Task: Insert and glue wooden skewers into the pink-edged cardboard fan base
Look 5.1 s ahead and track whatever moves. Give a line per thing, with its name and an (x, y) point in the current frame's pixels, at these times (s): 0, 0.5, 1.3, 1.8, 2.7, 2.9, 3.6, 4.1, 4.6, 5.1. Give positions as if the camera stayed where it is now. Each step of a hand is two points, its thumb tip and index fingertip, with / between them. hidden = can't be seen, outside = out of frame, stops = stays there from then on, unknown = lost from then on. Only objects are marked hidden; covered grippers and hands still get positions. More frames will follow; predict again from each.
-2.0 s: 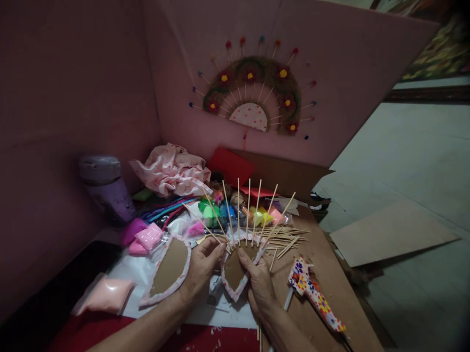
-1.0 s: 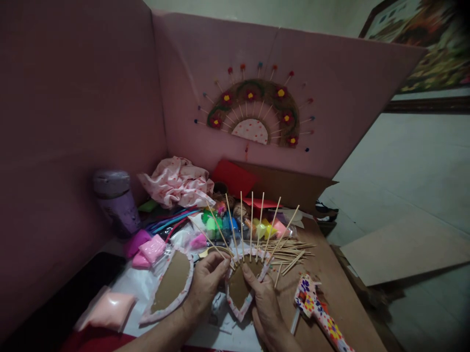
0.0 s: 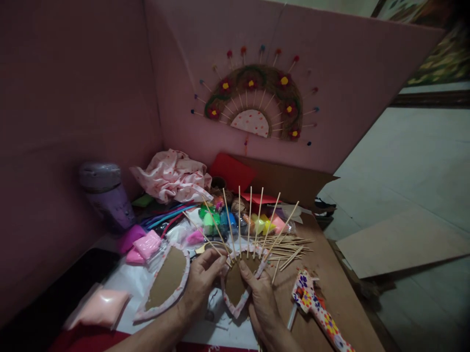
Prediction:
left hand: (226, 257)/(228, 256) (225, 255)/(229, 254) (225, 254)/(227, 271) (226, 254)/(224, 273) (225, 254)/(229, 267) (225, 255)/(229, 268) (226, 256)/(229, 268) (226, 256)/(224, 271) stops

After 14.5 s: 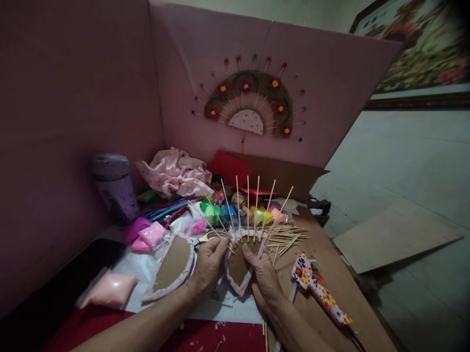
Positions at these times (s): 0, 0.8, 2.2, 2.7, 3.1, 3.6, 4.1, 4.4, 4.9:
pink-edged cardboard fan base with skewers: (242, 263) (241, 263) (241, 263) (242, 263) (242, 263) (243, 259) (247, 254) (242, 241) (225, 226)
wooden skewer: (209, 224) (210, 225) (210, 225) (210, 224) (210, 225) (218, 217) (225, 219) (217, 215) (192, 197)
left hand: (230, 240)/(228, 255) (231, 239)/(228, 255) (231, 239)/(228, 256) (232, 240)/(228, 256) (230, 239)/(231, 254) (239, 249)/(239, 249) (244, 262)/(242, 253) (236, 247)/(234, 243) (228, 236)/(221, 230)
right hand: (243, 245)/(244, 239) (244, 245)/(243, 239) (244, 245)/(243, 238) (244, 245)/(242, 238) (243, 245)/(243, 236) (246, 243)/(244, 241) (251, 244)/(251, 241) (251, 241)/(248, 241) (303, 244)/(296, 237)

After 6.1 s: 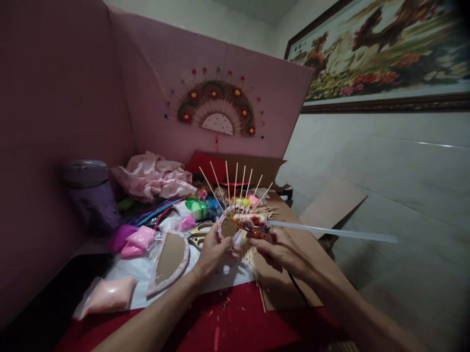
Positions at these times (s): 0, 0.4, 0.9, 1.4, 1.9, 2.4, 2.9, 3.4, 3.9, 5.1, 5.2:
floral hot glue gun: (254, 226) (251, 224) (251, 222) (251, 223) (253, 222) (250, 224) (251, 224) (249, 226) (253, 223) (289, 220) (286, 234)
wooden skewer: (212, 192) (218, 193) (221, 192) (222, 192) (222, 192) (222, 192) (220, 193) (221, 193) (219, 194) (210, 192) (206, 192)
right hand: (251, 240)/(265, 251) (245, 232)/(258, 248) (245, 231)/(254, 245) (245, 232)/(255, 245) (248, 231)/(258, 243) (246, 234)/(257, 246) (246, 234)/(256, 247) (244, 237)/(254, 247) (247, 234)/(260, 248) (280, 225)/(282, 227) (286, 238)/(284, 232)

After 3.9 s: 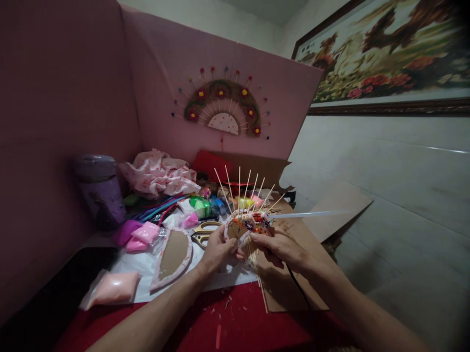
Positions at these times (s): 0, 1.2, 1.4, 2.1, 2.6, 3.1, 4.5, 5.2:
pink-edged cardboard fan base with skewers: (238, 229) (234, 222) (231, 221) (239, 220) (265, 208) (265, 207) (243, 225) (241, 228)
floral hot glue gun: (257, 223) (293, 221) (289, 235) (297, 246) stops
wooden skewer: (223, 193) (214, 190) (210, 190) (216, 188) (252, 173) (251, 173) (221, 193) (217, 195)
wooden skewer: hidden hidden hidden hidden hidden (242, 228) (197, 205) (197, 207)
left hand: (243, 238)/(239, 229) (237, 234)/(231, 227) (234, 231)/(229, 226) (242, 233)/(234, 221) (235, 233)/(240, 236) (241, 240)/(241, 242) (215, 207)/(206, 207) (217, 211)/(213, 215)
right hand: (251, 234)/(264, 248) (284, 226)/(286, 229) (289, 239)/(287, 234) (242, 218)/(241, 223) (265, 209)/(269, 216) (265, 209)/(270, 217) (240, 230)/(243, 243) (238, 233)/(243, 245)

